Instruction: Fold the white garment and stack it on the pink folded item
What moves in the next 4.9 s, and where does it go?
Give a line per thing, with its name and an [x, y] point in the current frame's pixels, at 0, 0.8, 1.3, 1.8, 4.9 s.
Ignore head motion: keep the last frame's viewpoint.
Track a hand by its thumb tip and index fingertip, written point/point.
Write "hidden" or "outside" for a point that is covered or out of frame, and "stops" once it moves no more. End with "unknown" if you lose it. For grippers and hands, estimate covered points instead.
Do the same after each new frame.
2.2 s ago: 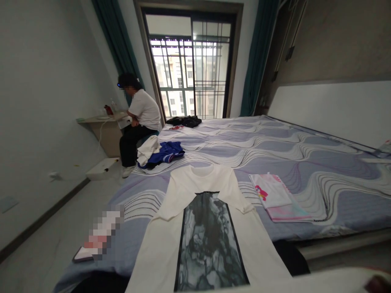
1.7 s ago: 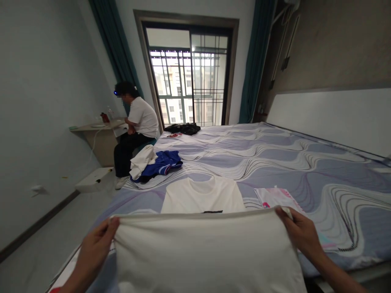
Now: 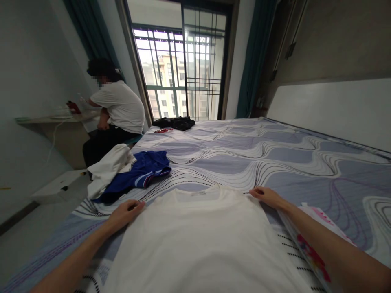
white T-shirt with dark print: [203, 243] [200, 235] [204, 254] outside outside
left hand: [148, 201]/[144, 209] [146, 189]/[144, 190] [139, 210]/[138, 206] outside outside
right hand: [249, 191]/[253, 195] [250, 184]/[253, 185] [257, 197]/[255, 194] outside outside

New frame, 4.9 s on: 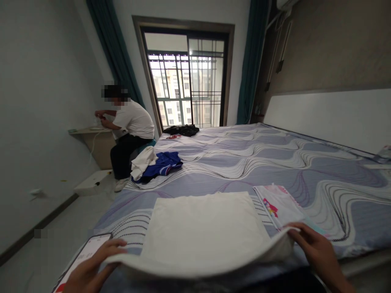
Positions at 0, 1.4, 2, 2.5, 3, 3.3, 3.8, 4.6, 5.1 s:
white T-shirt with dark print: [205, 240] [202, 219] [196, 225] [197, 233] [196, 232] [195, 231] [195, 231] [198, 228] [198, 228]
left hand: [127, 244]/[130, 238] [157, 198]/[154, 199] [152, 219]/[147, 226] [189, 213]/[189, 203] [150, 209]/[148, 214] [146, 210]/[145, 210] [138, 236]/[134, 247] [185, 228]/[185, 217] [169, 220]/[166, 208]
right hand: [289, 231]/[285, 228] [249, 190]/[249, 194] [244, 206]/[246, 208] [201, 215]/[203, 201] [241, 194]/[241, 196] [244, 192]/[242, 192] [261, 219]/[261, 220] [215, 223]/[217, 205] [239, 209]/[242, 198]

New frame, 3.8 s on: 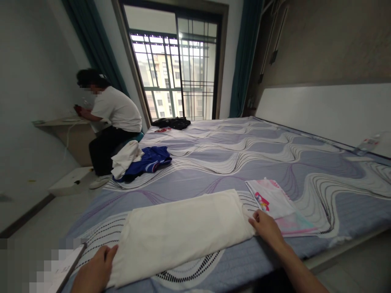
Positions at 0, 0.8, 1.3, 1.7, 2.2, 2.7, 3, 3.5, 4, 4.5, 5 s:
left hand: [116, 246]/[113, 258] [172, 233]/[173, 219] [155, 224]/[152, 210] [125, 266]/[120, 252] [110, 266]/[107, 261] [176, 268]/[180, 243] [153, 290]/[154, 260] [123, 277]/[129, 260] [116, 251]/[117, 263] [132, 235]/[128, 242] [138, 229]/[133, 242]
right hand: [253, 217]/[253, 217] [205, 224]/[208, 205] [230, 206]/[233, 194] [238, 210]/[243, 199] [216, 256]/[200, 246] [213, 258]/[209, 233] [221, 255]/[219, 229] outside/[139, 251] [158, 239]/[160, 221] [240, 200]/[246, 194] [243, 209]/[248, 221]

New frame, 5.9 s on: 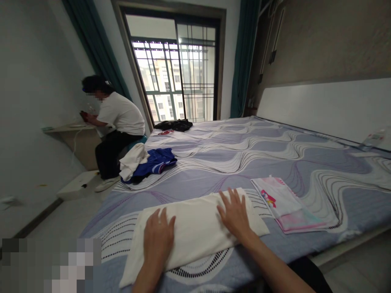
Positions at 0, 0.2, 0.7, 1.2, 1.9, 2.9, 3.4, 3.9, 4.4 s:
white T-shirt with dark print: [194, 230] [194, 230] [194, 230] [194, 230] [230, 217] [217, 230] [220, 231] stops
left hand: [171, 223]/[164, 214] [173, 222]/[171, 209] [130, 243]/[132, 233] [113, 267]/[119, 248] [203, 255]/[194, 233] [184, 256]/[184, 242] [185, 261]/[185, 242] [203, 241]/[209, 224] [211, 216]/[211, 202]
right hand: [224, 210]/[225, 195] [220, 210]/[223, 197] [190, 271]/[186, 235] [145, 258]/[145, 242] [256, 210]/[247, 204] [240, 231]/[240, 234] [243, 230]/[240, 224] [240, 228]/[240, 209] [221, 212]/[222, 199]

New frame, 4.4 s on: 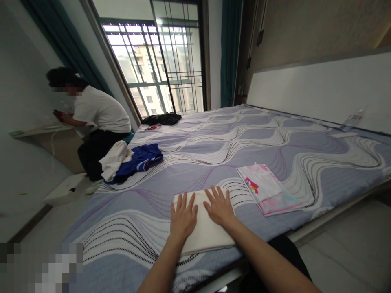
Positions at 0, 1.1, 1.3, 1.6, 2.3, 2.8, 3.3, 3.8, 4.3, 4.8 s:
white T-shirt with dark print: [203, 221] [203, 221] [203, 221] [203, 221] [201, 221] [211, 208] [307, 208] [269, 193] [266, 192] [269, 187]
left hand: [194, 207]/[194, 194] [175, 248]/[163, 238] [175, 249]/[164, 235] [173, 249]/[165, 233] [175, 245]/[176, 246] [219, 234]/[214, 223] unknown
right hand: [205, 202]/[206, 189] [206, 256]/[204, 226] [179, 241]/[181, 216] [167, 220]/[173, 198] [163, 239]/[172, 232] [216, 192]/[215, 204] [301, 153]/[300, 169] [238, 167]/[242, 171] [240, 163]/[244, 167] [246, 161]/[251, 165]

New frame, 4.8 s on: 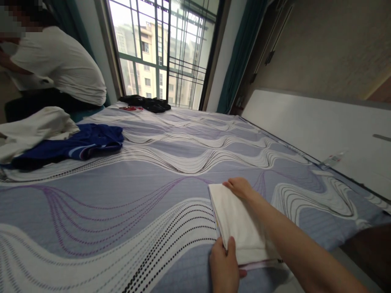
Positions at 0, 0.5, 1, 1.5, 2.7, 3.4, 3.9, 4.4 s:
left hand: [234, 236]/[236, 243] [234, 236]/[235, 244] [234, 243]/[234, 250] [222, 234]/[219, 232] [241, 269]/[239, 239] unknown
right hand: [225, 182]/[229, 187] [222, 187]/[221, 187] [225, 187]/[231, 193] [216, 197]/[219, 185] [241, 219]/[243, 205] [219, 198]/[218, 193] [212, 192]/[212, 194] [162, 213]/[175, 198]

